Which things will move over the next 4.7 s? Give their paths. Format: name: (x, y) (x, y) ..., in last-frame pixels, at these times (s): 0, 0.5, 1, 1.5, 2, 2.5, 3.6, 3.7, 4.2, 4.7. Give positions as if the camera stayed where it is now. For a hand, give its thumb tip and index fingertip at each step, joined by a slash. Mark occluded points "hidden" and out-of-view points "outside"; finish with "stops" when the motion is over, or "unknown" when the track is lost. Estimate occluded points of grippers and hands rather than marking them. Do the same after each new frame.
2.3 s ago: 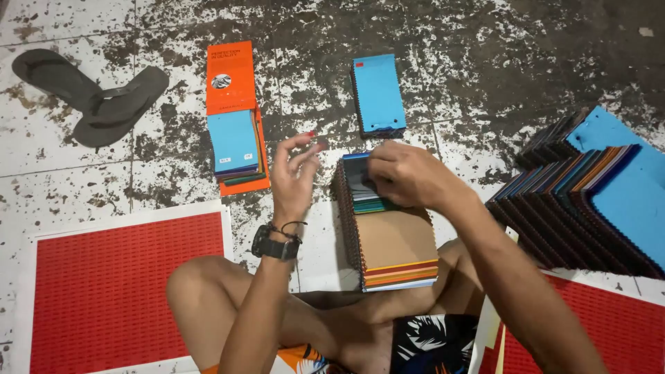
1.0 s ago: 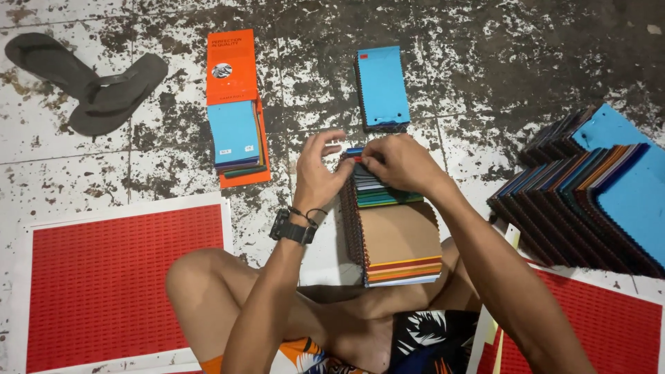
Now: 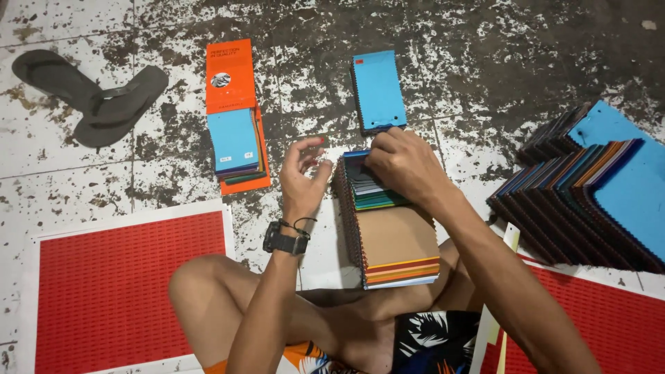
small red sticker: hidden hidden hidden hidden hidden (327, 161) (356, 164) (357, 164) (358, 166) (360, 169)
left hand: (328, 162)/(317, 140) (329, 169)/(334, 144) (340, 169)/(334, 145) (344, 170)/(346, 154) (354, 165)/(345, 152) (313, 152)/(309, 135) (350, 172)/(349, 150) (350, 172)/(349, 150) (353, 168)/(348, 151) (353, 167)/(346, 147)
right hand: (366, 158)/(377, 165) (368, 169)/(363, 166) (363, 169)/(362, 171) (365, 166)/(364, 168) (371, 168)/(373, 156) (379, 177)/(382, 180) (367, 164)/(369, 170) (366, 165)/(368, 172) (367, 169)/(367, 170) (374, 156)/(380, 156)

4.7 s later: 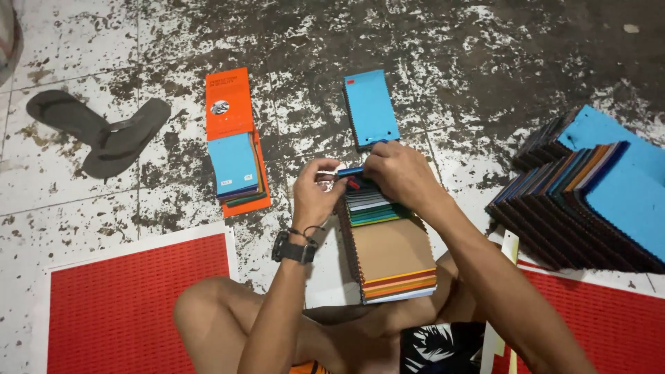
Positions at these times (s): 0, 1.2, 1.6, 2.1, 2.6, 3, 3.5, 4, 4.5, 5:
partly peeled red sticker sheet: (594, 327) (594, 327) (594, 327) (594, 327) (594, 327) (594, 327) (594, 327) (594, 327) (594, 327) (645, 363)
left hand: (346, 182)/(338, 164) (335, 213)/(339, 169) (349, 219)/(335, 160) (326, 178)/(329, 163) (346, 207)/(355, 202) (352, 216)/(326, 205) (368, 230)/(339, 204) (362, 260)/(339, 216) (372, 250)/(336, 205) (372, 242)/(375, 225)
right hand: (366, 171)/(371, 170) (406, 223)/(349, 157) (382, 195)/(353, 154) (388, 187)/(362, 158) (420, 254)/(387, 231) (381, 277)/(384, 236) (403, 221)/(414, 182) (404, 238)/(406, 196) (404, 235)/(406, 190) (548, 293)/(544, 283)

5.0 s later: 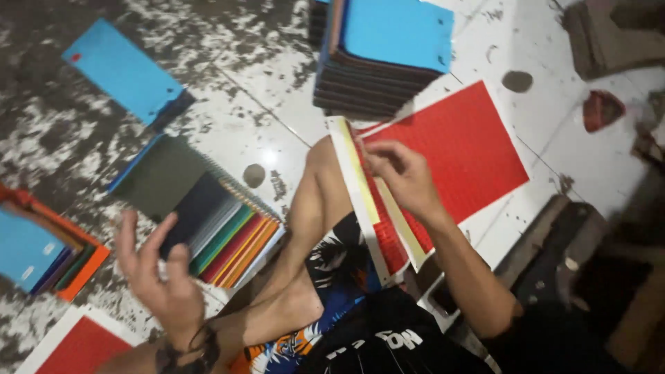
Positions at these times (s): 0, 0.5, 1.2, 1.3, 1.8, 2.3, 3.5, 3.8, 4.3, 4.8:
partly peeled red sticker sheet: (442, 171) (443, 167) (446, 163) (446, 163) (449, 163) (454, 163) (442, 162) stops
left hand: (178, 241)/(173, 220) (381, 247)/(380, 230) (370, 244)/(373, 210) (370, 243)/(375, 212) (374, 247)/(375, 215) (385, 231)/(387, 228) (370, 256)/(369, 213) (370, 255)/(371, 210) (389, 250)/(378, 208) (372, 235)/(351, 207)
right hand: (372, 158)/(366, 150) (393, 230)/(383, 220) (371, 231)/(381, 221) (374, 229)/(379, 222) (386, 229)/(395, 219) (394, 226)/(381, 184) (373, 236)/(381, 231) (376, 235)/(380, 232) (393, 248)/(384, 223) (384, 239)/(388, 229)

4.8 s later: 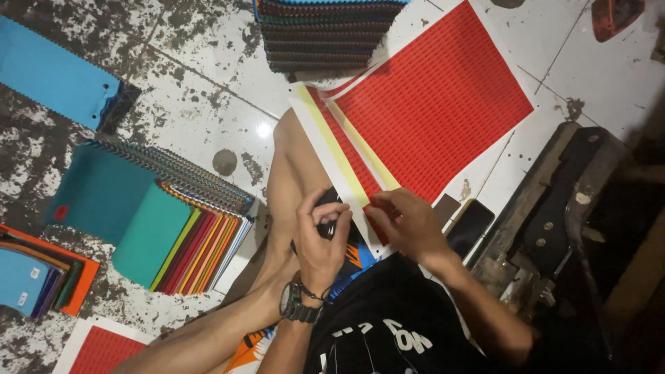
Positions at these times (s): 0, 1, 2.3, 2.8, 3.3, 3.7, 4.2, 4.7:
partly peeled red sticker sheet: (419, 114) (421, 116) (321, 159) stops
small red sticker: hidden hidden outside outside (5, 239) (15, 232) (15, 229) (22, 228)
left hand: (351, 212)/(322, 186) (357, 229)/(327, 183) outside outside (38, 244)/(10, 240) (48, 239)/(18, 237) (50, 233)/(18, 232) (56, 231)/(25, 232)
right hand: (368, 211)/(372, 200) (364, 218)/(370, 208) (22, 262)/(16, 255) (81, 196)/(45, 197) (101, 226)/(100, 216) (83, 192)/(76, 195) (85, 217)/(90, 215) (95, 189)/(98, 189)

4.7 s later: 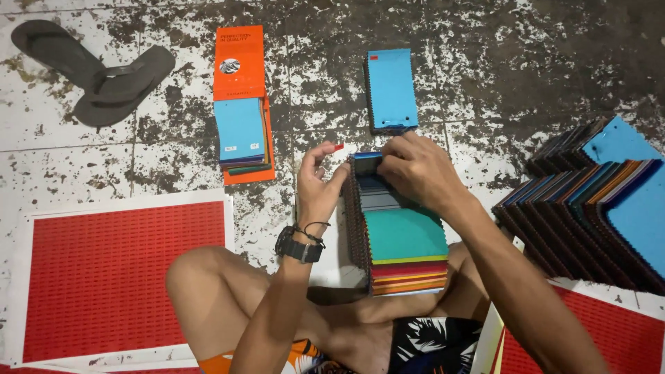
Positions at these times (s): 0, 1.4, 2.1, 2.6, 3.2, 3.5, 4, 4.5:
small red sticker: (339, 146) (365, 165) hidden hidden hidden hidden hidden hidden
small red sticker: hidden hidden hidden hidden (362, 172) (366, 167) (370, 155) (373, 141)
small red sticker: hidden hidden hidden hidden (352, 144) (352, 150) (353, 159) (369, 167)
left hand: (347, 166)/(335, 149) (346, 172)/(347, 154) (363, 169)/(352, 158) (337, 163)/(325, 139) (330, 159)/(344, 143) (349, 166)/(342, 144) (343, 169)/(334, 140) (351, 172)/(347, 147)
right hand: (384, 170)/(389, 172) (375, 172)/(375, 172) (373, 174)/(375, 172) (382, 165)/(388, 169) (377, 182)/(373, 178) (376, 173)/(373, 174) (381, 160)/(378, 159) (377, 169)/(380, 145)

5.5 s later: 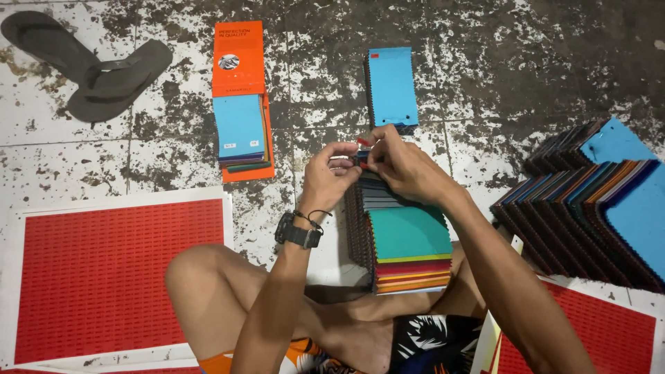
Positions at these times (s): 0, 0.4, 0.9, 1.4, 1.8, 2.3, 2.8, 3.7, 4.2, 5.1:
small red sticker: (364, 141) (359, 142) (379, 132) (378, 158) (365, 166) (364, 163) hidden hidden hidden hidden
left hand: (360, 172)/(356, 147) (361, 169)/(355, 147) (363, 168)/(353, 144) (355, 189)/(366, 184) (357, 188)/(367, 180) (359, 168)/(360, 149) (361, 167)/(358, 146) (368, 167)/(364, 163) (352, 200)/(361, 145) (362, 172)/(379, 180)
right hand: (376, 169)/(370, 146) (376, 169)/(371, 151) (390, 164)/(387, 138) (384, 183)/(383, 167) (371, 169)/(370, 173) (378, 176)/(377, 177) (393, 161)/(392, 154) (407, 175)/(388, 149) (418, 201)/(380, 138) (431, 232)/(412, 214)

